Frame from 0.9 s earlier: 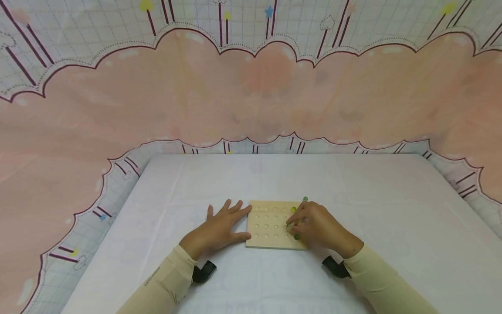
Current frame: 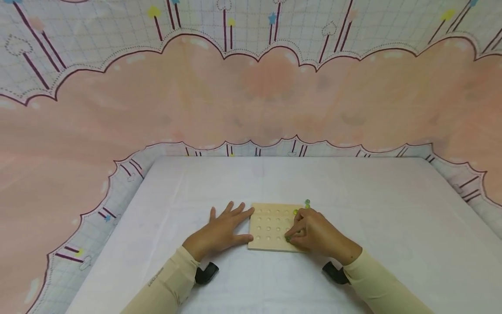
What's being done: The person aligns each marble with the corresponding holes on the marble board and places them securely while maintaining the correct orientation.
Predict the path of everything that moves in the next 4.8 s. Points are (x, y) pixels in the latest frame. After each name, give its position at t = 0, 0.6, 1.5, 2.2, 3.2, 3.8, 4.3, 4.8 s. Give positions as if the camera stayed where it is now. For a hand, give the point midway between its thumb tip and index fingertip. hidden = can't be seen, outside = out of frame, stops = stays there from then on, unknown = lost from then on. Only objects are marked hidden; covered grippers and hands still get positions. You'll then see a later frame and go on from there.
right hand: (283, 241) (283, 240) (299, 220) (309, 216) (311, 221) (313, 220) (313, 219) (307, 219)

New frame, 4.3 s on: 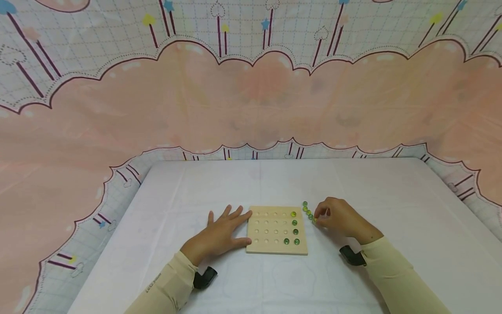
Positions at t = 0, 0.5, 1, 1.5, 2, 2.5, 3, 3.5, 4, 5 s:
yellow glass marble: (315, 220) (309, 218) (296, 223) (289, 229) (285, 232) stops
right hand: (310, 221) (304, 221) (292, 226) (284, 231) (281, 234) (281, 234) (283, 229) (290, 219) (298, 217) (306, 218)

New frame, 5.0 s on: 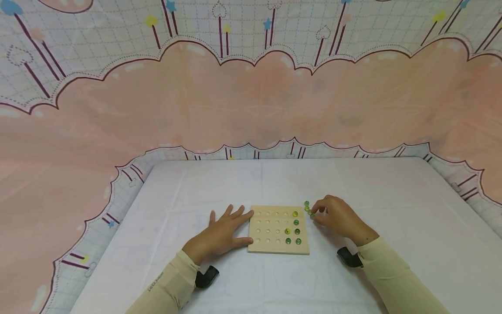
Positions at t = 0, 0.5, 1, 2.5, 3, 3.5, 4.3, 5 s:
green glass marble: (312, 216) (312, 217) (313, 214) (310, 211) (298, 213) (290, 215) (287, 219) (287, 220)
right hand: (308, 218) (308, 219) (309, 216) (304, 215) (293, 215) (285, 217) (282, 221) (289, 212)

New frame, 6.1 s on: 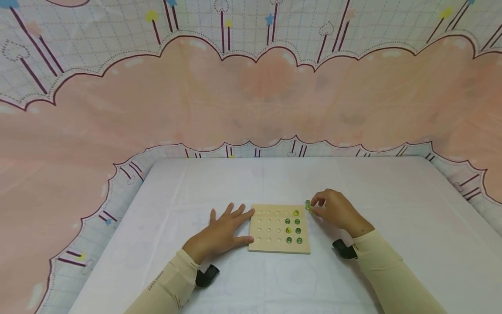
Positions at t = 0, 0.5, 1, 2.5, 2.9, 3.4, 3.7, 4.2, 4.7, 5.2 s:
yellow-green glass marble: (311, 209) (311, 210) (311, 210) (309, 208) (306, 208) (298, 208) (292, 209) (287, 212) stops
right hand: (306, 209) (306, 211) (306, 211) (304, 208) (301, 209) (293, 209) (287, 211) (282, 212) stops

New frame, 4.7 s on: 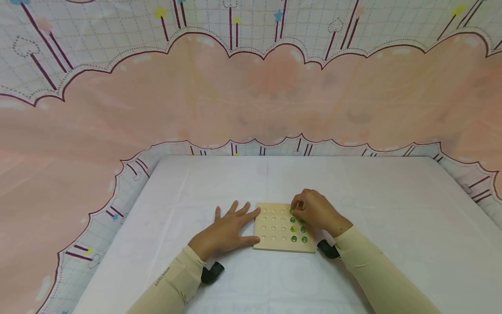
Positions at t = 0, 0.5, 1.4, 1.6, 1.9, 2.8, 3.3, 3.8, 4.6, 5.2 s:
right hand: (286, 212) (289, 209) (302, 206) (304, 206) (305, 207) (308, 208) (309, 208) (312, 206) stops

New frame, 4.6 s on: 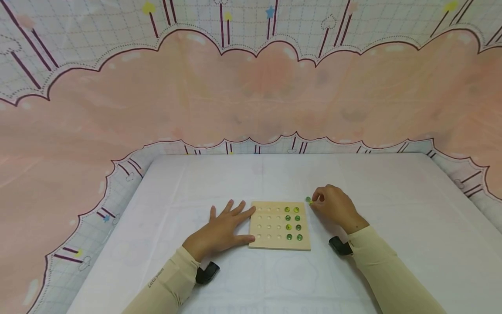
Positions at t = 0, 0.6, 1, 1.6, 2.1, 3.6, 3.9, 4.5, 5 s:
yellow glass marble: (311, 203) (312, 203) (308, 201) (298, 205) (288, 214) (278, 234) stops
right hand: (308, 204) (308, 204) (304, 204) (294, 208) (284, 217) (275, 236) (275, 237) (275, 236) (284, 218)

